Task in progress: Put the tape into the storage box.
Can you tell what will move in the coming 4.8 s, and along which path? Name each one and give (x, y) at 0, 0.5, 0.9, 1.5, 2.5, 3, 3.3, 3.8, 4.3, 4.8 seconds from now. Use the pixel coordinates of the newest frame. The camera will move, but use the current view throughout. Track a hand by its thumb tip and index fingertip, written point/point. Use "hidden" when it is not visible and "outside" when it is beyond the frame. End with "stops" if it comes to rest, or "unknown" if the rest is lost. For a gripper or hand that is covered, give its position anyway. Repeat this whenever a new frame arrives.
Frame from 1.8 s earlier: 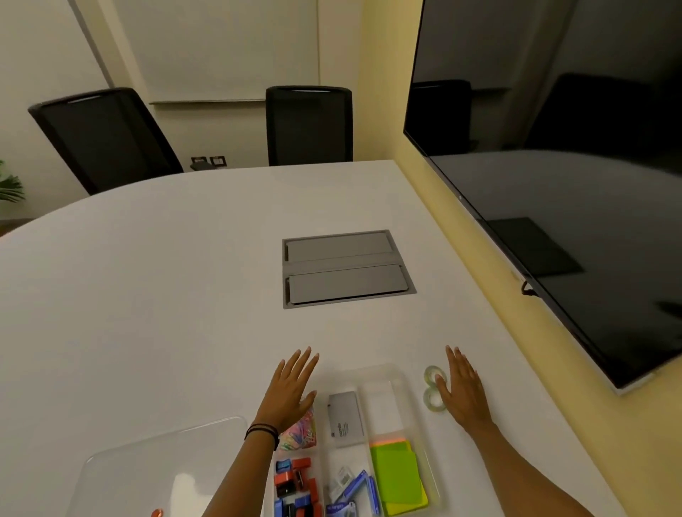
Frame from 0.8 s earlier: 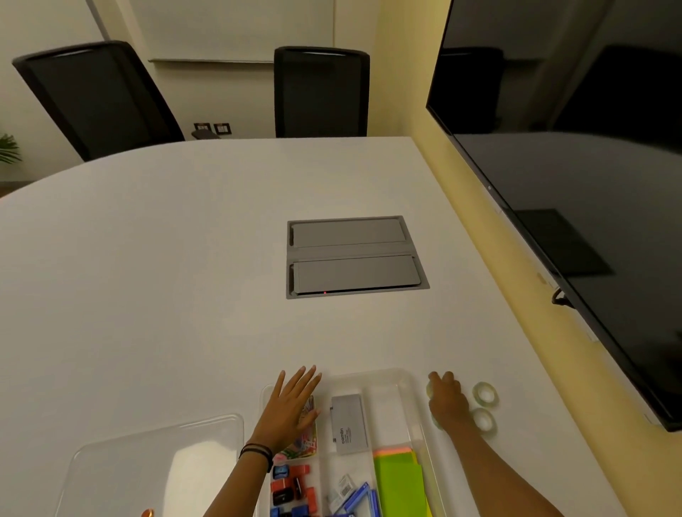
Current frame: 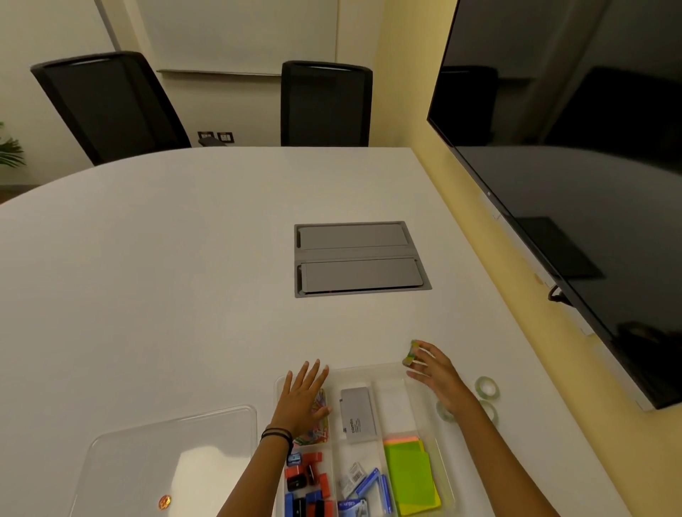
roll of clear tape: (411, 354) (380, 392) stops
roll of clear tape: (444, 411) (444, 411) (444, 411) (444, 411) (452, 412) (404, 385) (390, 394) (396, 397) stops
roll of clear tape: (488, 413) (488, 413) (488, 413) (488, 413) (488, 413) (488, 413) (488, 413) (488, 413) (484, 408) (468, 424)
right hand: (414, 349)/(409, 343) (375, 395)/(380, 378) (378, 397)/(383, 379) (449, 390)/(445, 381) (445, 414)/(454, 402) (392, 376)/(400, 381) (390, 399)/(382, 383) (403, 394)/(389, 380) (473, 427)/(476, 398) (463, 434)/(469, 414)

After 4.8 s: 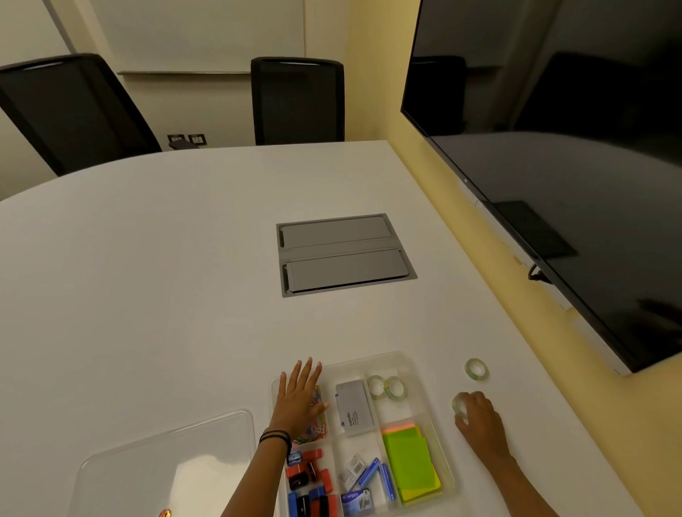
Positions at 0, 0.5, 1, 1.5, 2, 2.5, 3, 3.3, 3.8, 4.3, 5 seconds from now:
roll of clear tape: (461, 405) (447, 405) (389, 388) (384, 411) stops
roll of clear tape: (476, 369) (476, 369) (476, 369) (476, 369) (477, 366) (461, 394) (460, 403) (459, 406) (425, 370) (398, 399) (399, 407)
right hand: (457, 415)/(461, 395) (445, 412)/(444, 390) (382, 395)/(387, 380) (388, 403)/(385, 388) (459, 388)/(465, 366) (463, 408)/(464, 388) (457, 418)/(460, 390) (461, 419)/(460, 394) (417, 381)/(422, 359) (396, 408)/(388, 383) (393, 383)/(383, 375)

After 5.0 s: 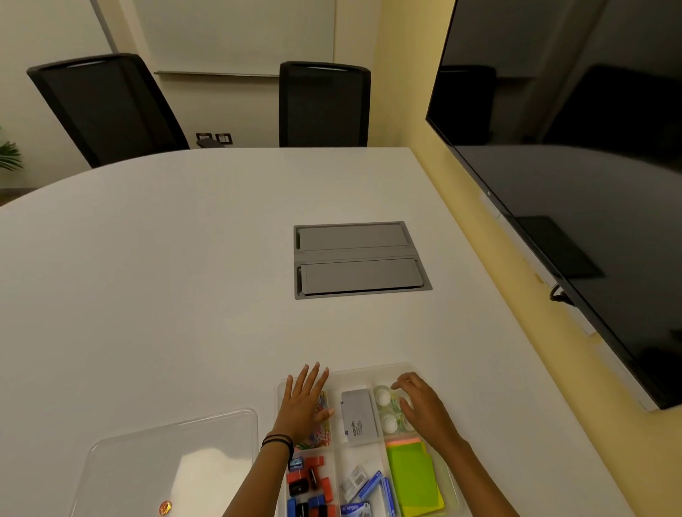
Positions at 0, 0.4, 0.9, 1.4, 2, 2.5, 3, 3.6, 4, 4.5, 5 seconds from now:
roll of clear tape: (399, 401) (391, 399) (383, 397) (388, 395) hidden hidden (389, 392) stops
roll of clear tape: (405, 421) hidden hidden hidden hidden hidden hidden hidden hidden (390, 421) (394, 421)
left hand: (333, 406)/(322, 364) (336, 426)/(335, 363) (335, 417)/(335, 373) (332, 417)/(326, 371) (333, 404)/(325, 365) (333, 405)/(325, 365) (333, 405)/(323, 365) (334, 405)/(321, 364) (332, 404)/(317, 363) (333, 404)/(320, 364) (333, 405)/(322, 365)
right hand: (400, 396)/(391, 387) (404, 398)/(392, 383) (386, 395)/(380, 385) (393, 401)/(389, 376) (384, 401)/(375, 390) (391, 397)/(379, 383) (403, 392)/(403, 369) (398, 419)/(385, 409) (397, 411)/(399, 406) (396, 413)/(393, 416) (405, 408)/(404, 412)

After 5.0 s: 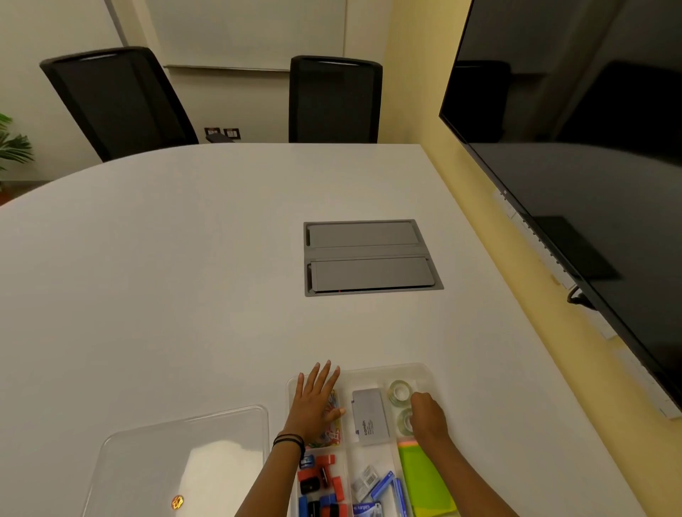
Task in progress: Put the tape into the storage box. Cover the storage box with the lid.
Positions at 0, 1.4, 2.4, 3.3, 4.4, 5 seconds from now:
clear plastic lid with orange sticker: (179, 490) (179, 490) (191, 492) (196, 493) (288, 388) (372, 427)
left hand: (344, 404)/(334, 363) (188, 464)/(175, 437) outside outside (134, 472)/(143, 455) (292, 485)/(283, 449)
right hand: (417, 408)/(417, 412) (303, 457)/(294, 440) outside/(246, 505) outside/(235, 511) (372, 419)/(367, 401) (454, 428)/(457, 415)

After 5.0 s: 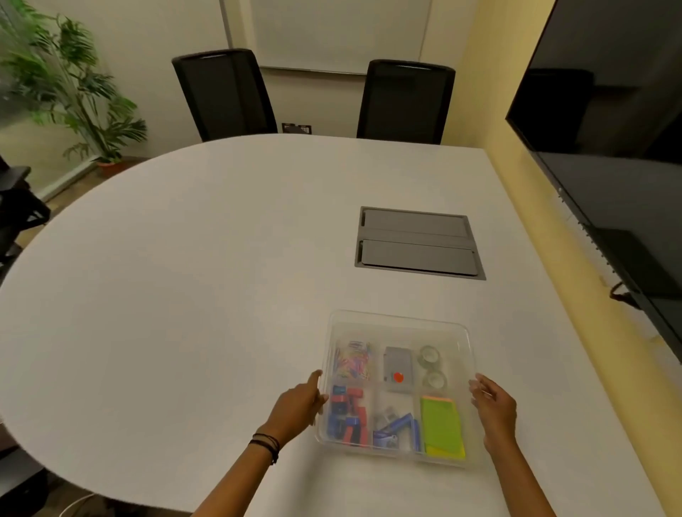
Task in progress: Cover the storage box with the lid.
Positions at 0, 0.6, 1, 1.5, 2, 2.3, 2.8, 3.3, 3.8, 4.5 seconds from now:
left hand: (328, 391)/(323, 367) (328, 398)/(324, 376) (324, 381)/(321, 368) (331, 329)/(329, 328) (331, 325)/(330, 329) (330, 325)/(331, 330) (340, 316)/(339, 327) (340, 316)/(344, 318) (372, 337)/(375, 317) (372, 335)/(375, 315)
right hand: (473, 385)/(479, 378) (466, 394)/(469, 387) (473, 381)/(474, 373) (460, 345)/(459, 343) (455, 338)/(455, 339) (455, 340)/(454, 342) (448, 332)/(446, 337) (450, 330)/(451, 329) (403, 343)/(401, 321) (446, 357)/(454, 333)

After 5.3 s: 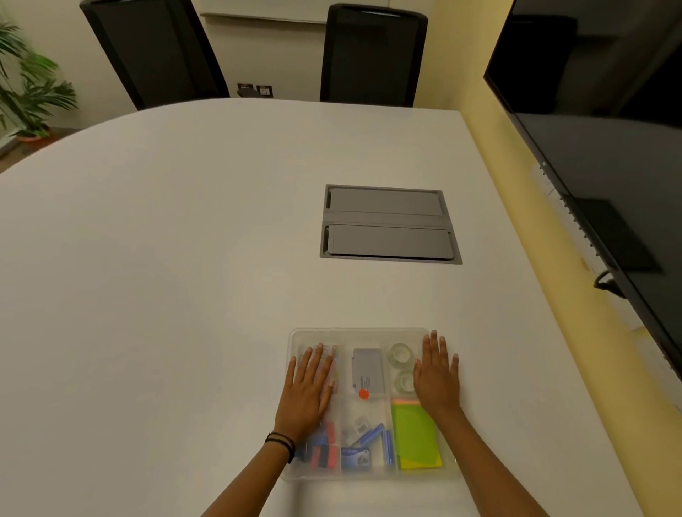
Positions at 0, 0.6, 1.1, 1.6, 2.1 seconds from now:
left hand: (330, 380)/(325, 352) (348, 406)/(348, 369) (361, 477)/(369, 424) (362, 477)/(370, 425) (351, 385)/(354, 355)
right hand: (419, 359)/(430, 336) (433, 418)/(440, 393) (414, 420)/(432, 388) (388, 457)/(404, 410) (396, 361)/(402, 326)

